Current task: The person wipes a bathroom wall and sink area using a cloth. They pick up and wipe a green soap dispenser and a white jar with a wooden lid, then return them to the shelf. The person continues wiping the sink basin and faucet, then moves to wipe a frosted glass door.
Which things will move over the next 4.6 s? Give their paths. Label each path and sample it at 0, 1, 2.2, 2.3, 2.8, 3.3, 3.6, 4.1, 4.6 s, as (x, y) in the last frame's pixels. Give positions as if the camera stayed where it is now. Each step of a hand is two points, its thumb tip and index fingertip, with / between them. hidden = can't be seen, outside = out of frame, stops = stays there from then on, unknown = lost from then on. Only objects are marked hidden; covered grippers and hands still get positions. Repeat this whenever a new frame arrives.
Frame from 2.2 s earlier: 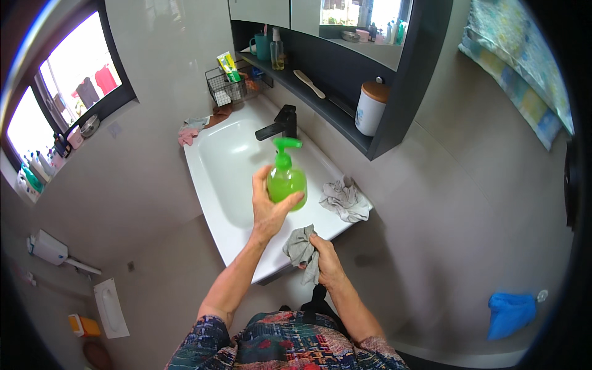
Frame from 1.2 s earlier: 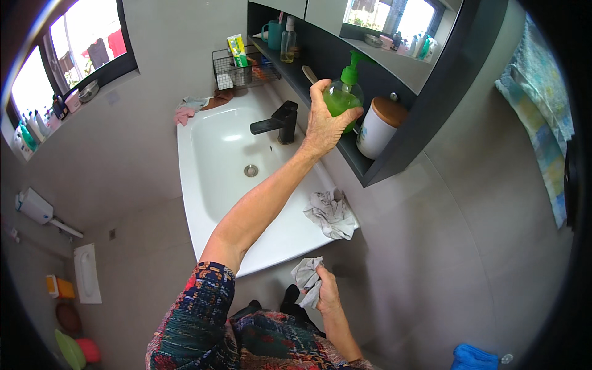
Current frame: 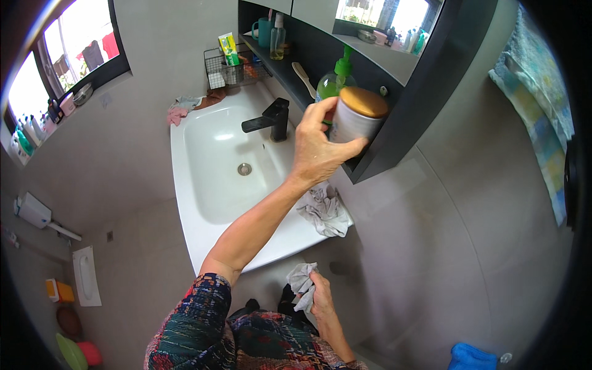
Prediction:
white jar with wooden lid: (356, 120) (264, 247) (242, 267) (257, 278) (251, 264) (258, 282) (235, 255) (241, 273) (244, 270)
small gray cloth: (302, 284) (304, 228) (254, 275) (257, 262) (240, 284) (233, 266) (251, 284) (242, 269) (237, 273)
left hand: (360, 141)/(339, 102) (267, 262)/(250, 215) (262, 297)/(255, 244) (264, 299)/(258, 247) (259, 305)/(258, 254) (262, 296)/(254, 252) (247, 280)/(231, 232) (260, 295)/(252, 249) (259, 292)/(249, 252)
right hand: (312, 271)/(301, 270) (297, 238)/(294, 217) (265, 279)/(258, 263) (268, 267)/(261, 251) (249, 302)/(236, 289) (248, 270)/(241, 257) (276, 293)/(265, 276) (246, 287)/(246, 268) (242, 283)/(238, 265)

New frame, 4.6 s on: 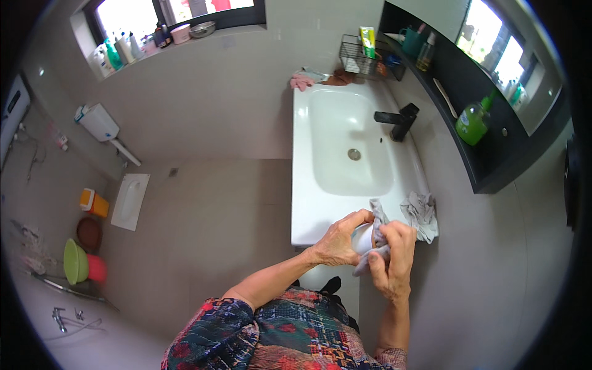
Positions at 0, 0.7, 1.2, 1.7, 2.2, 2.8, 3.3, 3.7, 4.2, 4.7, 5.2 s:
white jar with wooden lid: (364, 239) (356, 229) (349, 218) (346, 214) (339, 214) (336, 207) (344, 208) (334, 210) (343, 226) (337, 207) (333, 204)
small gray cloth: (377, 236) (388, 213) (378, 228) (372, 225) (367, 224) (354, 228) (360, 232) (358, 232) (365, 233) (352, 236) (372, 223)
left hand: (371, 263)/(376, 223) (363, 250)/(355, 197) (355, 230)/(348, 188) (346, 214)/(349, 183) (352, 229)/(350, 185) (338, 205)/(340, 179) (338, 198)/(342, 176) (343, 221)/(346, 188) (349, 238)/(354, 188) (346, 214)/(339, 177) (345, 215)/(328, 173)
right hand: (375, 247)/(385, 227) (404, 206)/(401, 195) (362, 243)/(384, 230) (360, 230)/(382, 218) (377, 207)/(376, 193) (369, 222)/(368, 210) (373, 222)/(367, 211) (356, 232)/(374, 215) (368, 208)/(352, 204) (369, 229)/(359, 220) (372, 224)/(373, 210)

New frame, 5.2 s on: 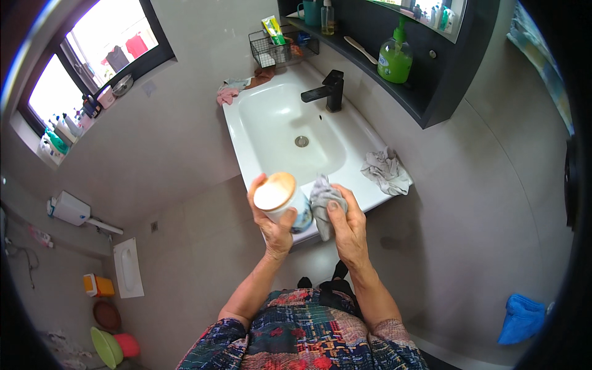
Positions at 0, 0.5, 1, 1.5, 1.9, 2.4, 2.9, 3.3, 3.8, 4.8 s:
white jar with wooden lid: (282, 201) (287, 191) (297, 197) (310, 188) (372, 102) (414, 72) (423, 71) (426, 78) stops
small gray cloth: (325, 203) (314, 204) (320, 212) (322, 245) (343, 239) (362, 238) (361, 239) (359, 216) (292, 211) (254, 216)
crumpled whitish-gray rag: (386, 171) (386, 171) (386, 171) (386, 171) (386, 171) (386, 171) (386, 171) (386, 171) (377, 169) (282, 236)
left hand: (292, 208)/(262, 175) (297, 198)/(275, 174) (314, 207)/(279, 179) (330, 197)/(286, 169) (394, 116)/(351, 85) (432, 81)/(397, 57) (421, 80)/(401, 58) (358, 205)/(358, 197) (293, 198)/(290, 189) (253, 205)/(252, 198)
right hand: (324, 205)/(322, 191) (305, 237)/(310, 212) (326, 211)/(329, 190) (326, 229)/(316, 221) (352, 230)/(341, 224) (371, 231)/(361, 225) (371, 232)/(361, 226) (357, 226)/(359, 205) (374, 177)/(377, 161) (297, 251)/(281, 239)

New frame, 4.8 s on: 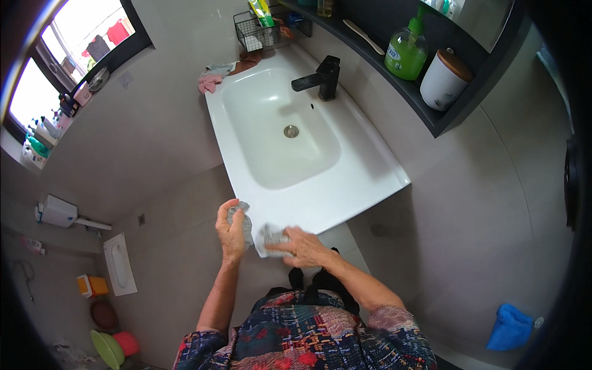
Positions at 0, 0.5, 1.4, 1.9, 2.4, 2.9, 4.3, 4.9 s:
small gray cloth: (241, 223) (242, 232) (257, 237) (295, 225) (313, 208) (295, 216) (229, 152) (215, 112)
crumpled whitish-gray rag: (273, 240) (379, 183) (397, 185) stops
left hand: (240, 210)/(239, 202) (249, 231)/(240, 218) (263, 237)/(250, 225) (287, 224)/(286, 210) (296, 215)/(291, 210) (237, 237)/(235, 232) (202, 227)/(202, 226) (200, 200)/(200, 199)
right hand: (289, 256)/(272, 244) (390, 177)/(393, 164) (381, 180)/(378, 167) (298, 226)/(297, 218) (329, 198)/(333, 182) (302, 209)/(299, 194) (228, 166)/(225, 146) (216, 129)/(215, 113)

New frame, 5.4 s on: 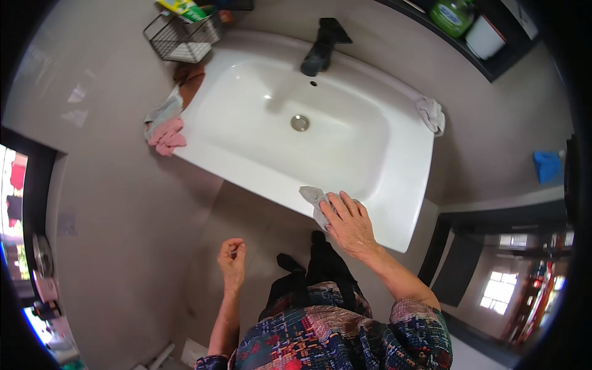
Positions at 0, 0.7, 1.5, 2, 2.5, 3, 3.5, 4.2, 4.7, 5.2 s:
small gray cloth: (317, 203) (367, 132) (332, 190) (392, 102) (353, 76) (388, 120) (376, 196) (359, 199) (278, 171) (248, 167)
left hand: (242, 244)/(241, 241) (258, 174)/(257, 168) (270, 173)/(268, 168) (269, 175)/(268, 170) (267, 176)/(267, 171) (267, 171)/(268, 168) (265, 165)/(262, 164) (270, 165)/(266, 163) (269, 167)/(268, 160) (253, 170)/(243, 153)
right hand: (330, 227)/(325, 203) (373, 136)/(370, 125) (344, 199)/(335, 190) (378, 118)/(387, 103) (356, 91)/(354, 76) (389, 139)/(385, 126) (366, 206)/(368, 200) (345, 206)/(350, 200) (269, 192)/(266, 179) (256, 173)/(253, 165)

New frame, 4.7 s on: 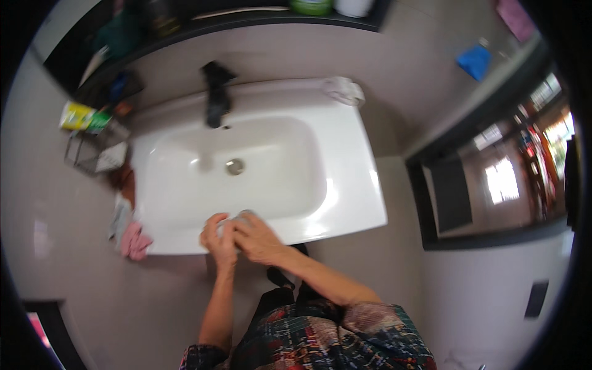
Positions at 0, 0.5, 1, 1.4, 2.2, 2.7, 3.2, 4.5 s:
small gray cloth: (238, 221) (213, 232) (259, 106) (219, 113) (154, 131) (148, 201) (146, 206) (158, 245)
pink cloth: (135, 241) (135, 241) (135, 241) (135, 241) (135, 241) (135, 241) (135, 241) (121, 237)
left hand: (229, 223)/(225, 217) (217, 234)/(200, 224) (197, 228)/(188, 225) (199, 230)/(192, 229) (201, 230)/(193, 228) (195, 228)/(184, 226) (181, 238)/(172, 235) (122, 235)/(114, 233)
right hand: (241, 242)/(232, 234) (222, 233)/(216, 228) (259, 110)/(260, 103) (226, 131)/(226, 118) (157, 149)/(149, 140) (157, 214)/(148, 210) (155, 214)/(142, 210) (170, 253)/(158, 250)

